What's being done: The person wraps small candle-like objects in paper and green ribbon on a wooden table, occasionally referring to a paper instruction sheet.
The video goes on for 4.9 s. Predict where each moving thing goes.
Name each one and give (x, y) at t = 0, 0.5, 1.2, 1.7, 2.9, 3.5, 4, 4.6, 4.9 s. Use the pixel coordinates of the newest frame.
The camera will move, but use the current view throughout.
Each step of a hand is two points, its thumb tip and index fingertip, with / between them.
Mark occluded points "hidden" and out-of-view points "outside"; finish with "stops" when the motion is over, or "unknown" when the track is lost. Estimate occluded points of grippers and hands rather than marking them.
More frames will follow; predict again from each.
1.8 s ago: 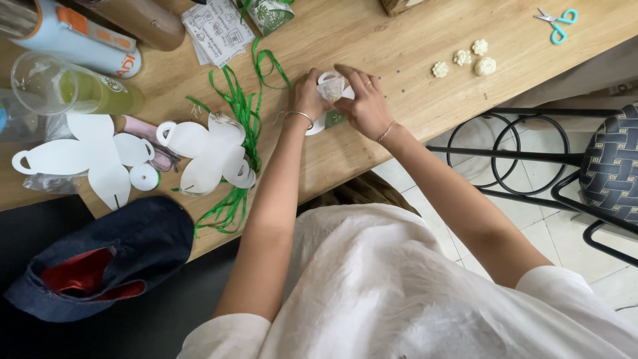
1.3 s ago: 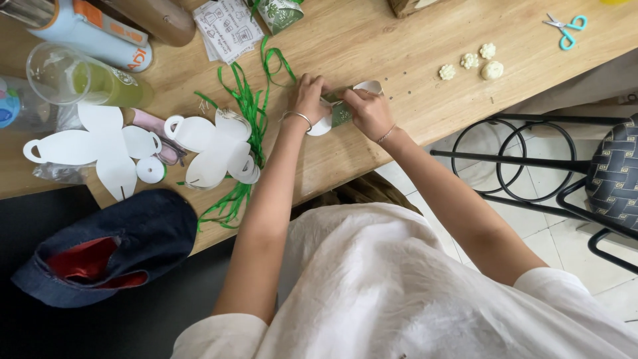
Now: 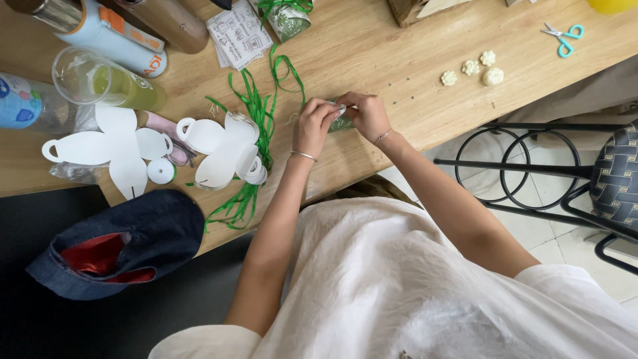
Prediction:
green and white patterned paper gift box: (339, 117) (340, 117) (344, 108) (337, 110) (327, 118) (335, 109) (348, 88) stops
green ribbon strand: hidden hidden hidden hidden hidden hidden (255, 111) (339, 137) (343, 160)
left hand: (337, 113)/(336, 109) (344, 116)/(336, 111) (338, 110)/(331, 108) (333, 112)/(330, 107) (325, 159)/(325, 152) (287, 99)/(275, 91) (289, 93)/(286, 92) (348, 139)/(343, 134) (357, 161)/(354, 153)
right hand: (346, 110)/(341, 101) (350, 115)/(339, 103) (366, 108)/(367, 82) (345, 118)/(339, 103) (335, 116)/(333, 109) (347, 112)/(338, 107) (354, 85)/(351, 78) (382, 90)/(370, 81) (407, 95)/(400, 94)

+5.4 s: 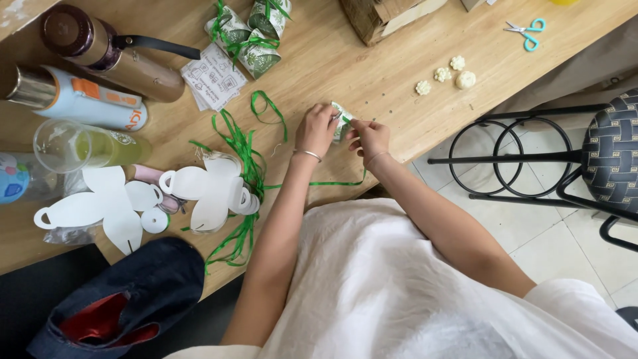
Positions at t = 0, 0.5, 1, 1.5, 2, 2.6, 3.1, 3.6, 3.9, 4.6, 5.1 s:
green and white patterned paper gift box: (339, 122) (334, 125) (328, 125) (327, 122) (323, 126) (328, 137) (331, 137) stops
green ribbon strand: (354, 182) (344, 182) (346, 162) (340, 121) (331, 116) (330, 120) (334, 119) (337, 112) (340, 106) (338, 113) (331, 115)
left hand: (338, 123)/(335, 115) (332, 127)/(331, 122) (313, 111)/(308, 116) (294, 88)/(284, 83) (315, 93)/(298, 79) (330, 97)/(325, 93) (332, 95)/(325, 86) (330, 97)/(326, 96) (331, 99)/(322, 90) (330, 104)/(329, 96) (327, 116)/(325, 110)
right hand: (352, 120)/(351, 125) (343, 122)/(338, 128) (349, 130)/(346, 130) (379, 127)/(365, 125) (362, 110)/(355, 108) (338, 107)/(332, 107) (337, 108)/(338, 112) (342, 103)/(338, 106) (346, 100)/(341, 101) (341, 111)/(341, 98) (346, 126)/(328, 108)

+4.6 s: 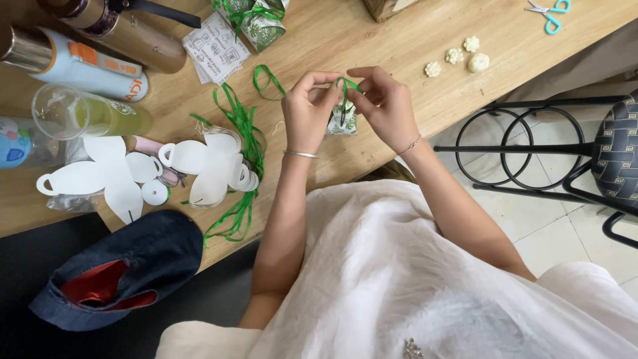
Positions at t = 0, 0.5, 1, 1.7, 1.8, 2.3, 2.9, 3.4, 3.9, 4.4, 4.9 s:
green and white patterned paper gift box: (342, 119) (340, 118) (341, 117) (340, 117) (339, 115) (343, 104) (335, 108) (335, 114) (332, 120) (328, 116) (330, 100)
green ribbon strand: (345, 94) (337, 96) (342, 104) (341, 100) (334, 90) (343, 100) (340, 104) (334, 106) (333, 113) (332, 115) (333, 100)
left hand: (337, 84)/(336, 76) (334, 98)/(332, 91) (343, 98)/(339, 96) (340, 98)/(341, 97) (322, 89)/(322, 89) (267, 98)/(272, 101) (258, 117)/(254, 116) (328, 113)/(327, 90) (317, 119)/(323, 113) (310, 126)/(304, 131) (314, 106)/(318, 104)
right hand: (349, 92)/(348, 79) (352, 108)/(335, 88) (351, 99)/(355, 97) (354, 100)/(358, 94) (364, 94)/(368, 93) (438, 80)/(438, 83) (440, 69)/(441, 71) (337, 118)/(338, 96) (343, 116)/(343, 116) (354, 104)/(364, 106) (361, 91)/(364, 98)

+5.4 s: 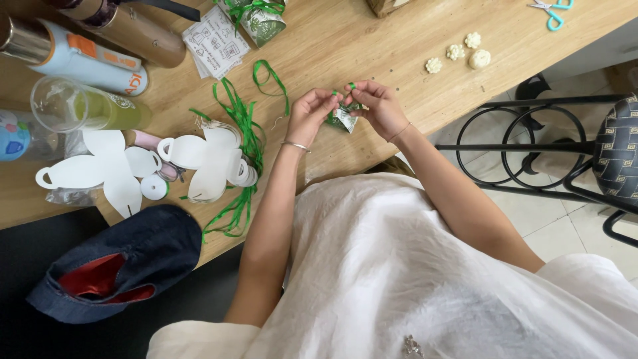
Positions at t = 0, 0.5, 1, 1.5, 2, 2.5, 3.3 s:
green and white patterned paper gift box: (342, 116) (344, 120) (342, 119) (344, 118) (341, 107) (343, 113) (344, 97)
right hand: (358, 88)/(350, 89) (352, 103)/(354, 92) (347, 104)/(346, 100) (348, 110)/(341, 95) (347, 107)/(349, 96) (352, 107)/(344, 98) (353, 99)/(362, 105)

